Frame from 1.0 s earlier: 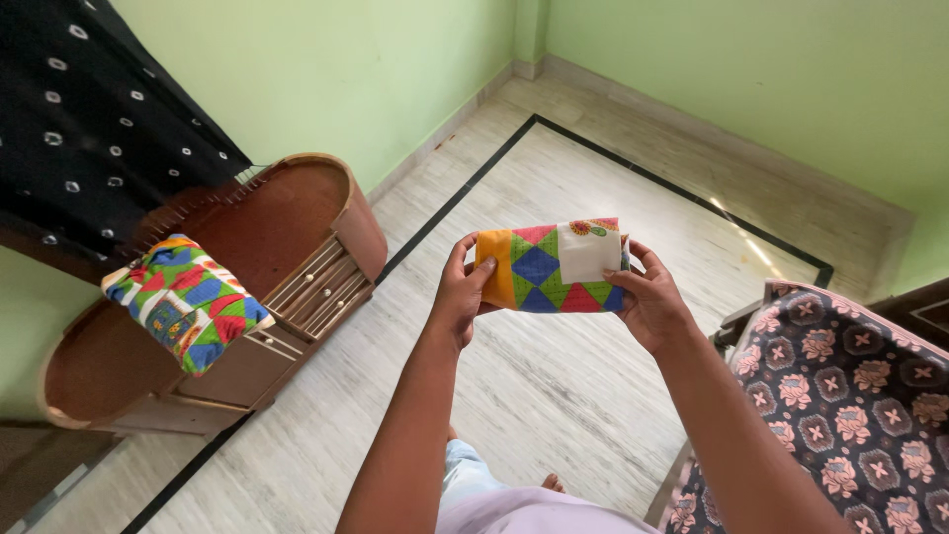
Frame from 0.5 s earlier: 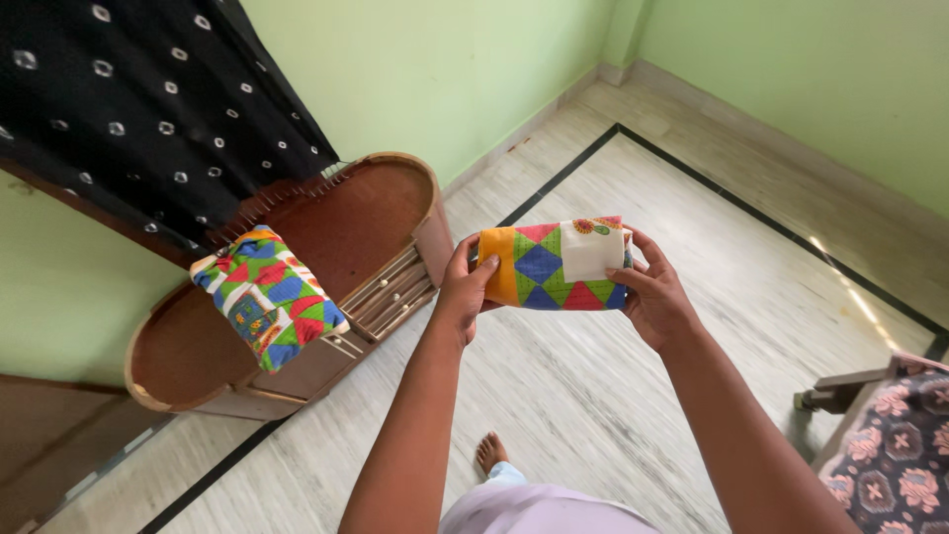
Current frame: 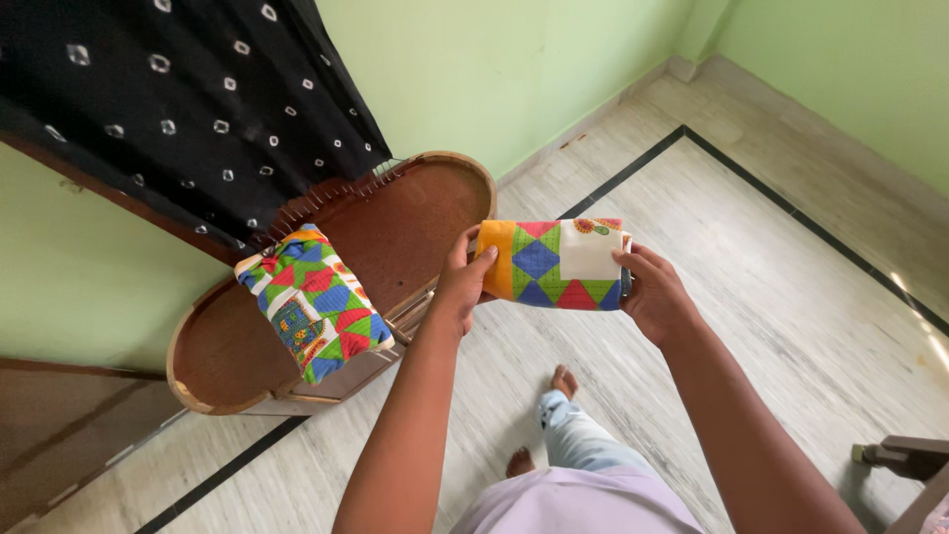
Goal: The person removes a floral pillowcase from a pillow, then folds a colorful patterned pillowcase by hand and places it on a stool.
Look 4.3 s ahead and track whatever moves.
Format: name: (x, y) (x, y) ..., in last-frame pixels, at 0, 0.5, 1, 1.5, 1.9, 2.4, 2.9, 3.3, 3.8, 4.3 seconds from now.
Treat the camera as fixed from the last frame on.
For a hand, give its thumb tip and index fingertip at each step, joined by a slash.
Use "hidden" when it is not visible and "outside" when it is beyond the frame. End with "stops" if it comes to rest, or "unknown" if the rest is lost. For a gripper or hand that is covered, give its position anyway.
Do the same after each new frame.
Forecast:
small folded colorful patterned pillowcase: (552, 264) (525, 223) (484, 208) (454, 212) (455, 207) (455, 204) (457, 198) (460, 205) stops
left hand: (494, 247)/(488, 227) (459, 199)/(449, 200) (440, 183)/(439, 181) (413, 185)/(422, 180) (420, 189)/(425, 190) (426, 181)/(424, 183) (465, 214)/(458, 169) (463, 220)/(457, 178) (458, 208)/(441, 174) (462, 193)/(447, 161)
right hand: (621, 250)/(607, 240) (570, 234)/(557, 214) (515, 227)/(505, 216) (495, 212)/(476, 216) (484, 209)/(478, 211) (476, 215)/(488, 202) (460, 240)/(464, 193) (460, 250)/(464, 201) (498, 234)/(515, 196) (515, 209)/(546, 171)

